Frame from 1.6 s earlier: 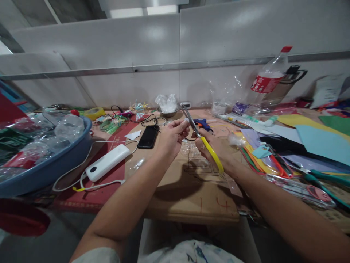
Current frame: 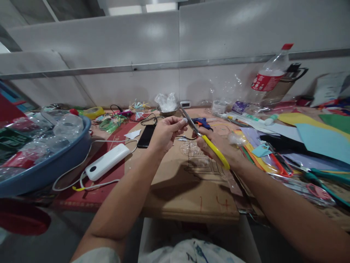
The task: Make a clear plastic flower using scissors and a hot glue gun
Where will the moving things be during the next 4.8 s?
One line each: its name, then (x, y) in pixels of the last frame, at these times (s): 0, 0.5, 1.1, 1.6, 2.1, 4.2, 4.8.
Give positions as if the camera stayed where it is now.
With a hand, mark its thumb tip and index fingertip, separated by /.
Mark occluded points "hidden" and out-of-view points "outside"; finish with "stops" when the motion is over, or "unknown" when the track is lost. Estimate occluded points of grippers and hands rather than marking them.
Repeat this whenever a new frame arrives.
scissors with yellow and red handles: (202, 136) (201, 137) (214, 126) (222, 125) (214, 126) hidden (198, 138)
small clear plastic flower cutout: (187, 123) (185, 123) (190, 125) (201, 134) (199, 139) (186, 127) (186, 126)
left hand: (189, 120)/(184, 123) (187, 122)/(182, 125) (191, 122)/(187, 124) (205, 132)/(199, 135) (203, 136)/(199, 137) (188, 121)/(183, 123) (188, 121)/(183, 124)
right hand: (195, 138)/(193, 140) (193, 141)/(194, 142) (197, 132)/(202, 124) (201, 129)/(211, 122) (198, 135)/(202, 125) unknown

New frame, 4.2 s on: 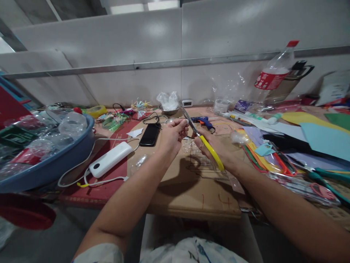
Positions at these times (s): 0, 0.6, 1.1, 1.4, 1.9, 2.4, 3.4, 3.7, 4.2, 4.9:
scissors with yellow and red handles: hidden (201, 136) (213, 129) (221, 123) (216, 125) (213, 126) (211, 130) (211, 131) (220, 124) (212, 130)
small clear plastic flower cutout: (188, 125) (188, 125) (190, 124) (199, 131) (199, 137) (199, 139) (187, 123) (188, 124) (201, 133) (200, 141)
left hand: (190, 119)/(185, 122) (191, 119)/(185, 122) (192, 121)/(187, 122) (200, 125)/(195, 128) (204, 133)/(201, 133) (202, 134)/(198, 136) (185, 116)/(183, 120) (189, 119)/(185, 122) (202, 128)/(201, 129) (205, 140)/(200, 140)

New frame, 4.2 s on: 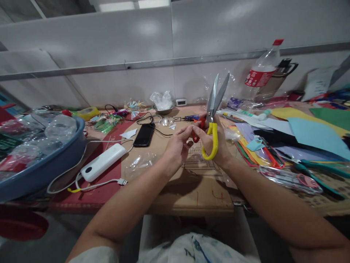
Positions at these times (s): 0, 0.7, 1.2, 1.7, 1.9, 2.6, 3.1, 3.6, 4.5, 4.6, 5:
scissors with yellow and red handles: (211, 122) (203, 127) (195, 134) (190, 137) (188, 138) (189, 137) stops
small clear plastic flower cutout: (192, 131) (193, 139) (184, 125) (182, 124) (181, 124) (181, 124) (181, 123) (180, 123) (178, 123) stops
left hand: (194, 126)/(193, 127) (197, 138)/(193, 138) (184, 119)/(181, 121) (181, 119)/(181, 121) (180, 118)/(181, 120) (181, 117)/(179, 120) (181, 119)/(179, 121) (182, 119)/(179, 122) (181, 119)/(177, 122) (181, 119)/(176, 123) (180, 120)/(174, 124)
right hand: (192, 127)/(200, 119) (191, 136)/(195, 126) (185, 135)/(182, 131) unknown

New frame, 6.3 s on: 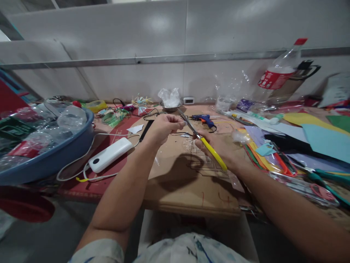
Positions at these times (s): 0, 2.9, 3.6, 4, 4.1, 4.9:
left hand: (187, 125)/(183, 126) (195, 119)/(189, 123) (191, 121)/(184, 123) stops
right hand: (193, 141)/(194, 143) (193, 137)/(190, 136) (192, 139)/(194, 141) stops

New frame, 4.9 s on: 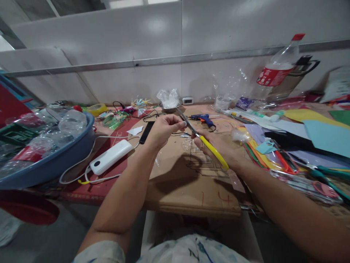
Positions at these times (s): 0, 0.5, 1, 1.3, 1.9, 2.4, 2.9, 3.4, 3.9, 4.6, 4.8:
scissors with yellow and red handles: (200, 136) (202, 135) (195, 151) (188, 170) (189, 177) stops
small clear plastic flower cutout: (185, 123) (185, 125) (163, 114) (174, 121) (195, 132) (196, 140) (197, 143) (198, 143) (195, 145) (194, 144) (193, 143)
left hand: (188, 124)/(183, 126) (188, 124)/(184, 126) (163, 105)/(160, 109) (175, 112)/(171, 116) (195, 126)/(191, 129) (198, 134)/(195, 137) (200, 136)/(196, 139) (203, 140)/(197, 143) (197, 135)/(193, 138) (194, 136)/(191, 138) (193, 134)/(192, 136)
right hand: (190, 140)/(192, 140) (191, 137)/(194, 138) (188, 155)/(192, 147) (187, 177)/(186, 166) (199, 131)/(197, 130) (205, 133)/(205, 134) (214, 153)/(212, 154) (200, 142)/(195, 136) (210, 141)/(205, 139) (209, 137)/(206, 135) (205, 139)/(201, 138)

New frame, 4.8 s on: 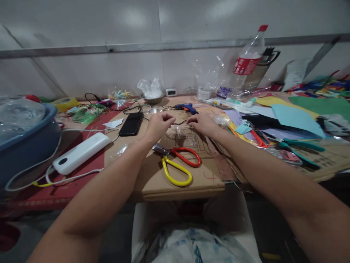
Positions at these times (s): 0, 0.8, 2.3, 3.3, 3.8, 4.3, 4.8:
small clear plastic flower cutout: (177, 129) (186, 142) (184, 141) stops
left hand: (176, 119)/(175, 122) (180, 150)/(184, 151) (180, 147)/(183, 148) (181, 147)/(187, 147) (180, 147)/(183, 146) (183, 147)/(182, 149) (184, 148)/(184, 147)
right hand: (190, 125)/(186, 126) (194, 144)/(196, 142) (187, 146)/(182, 146) (191, 143)/(187, 144) (187, 146)/(185, 145) (188, 146)/(189, 147) (188, 146)/(187, 147)

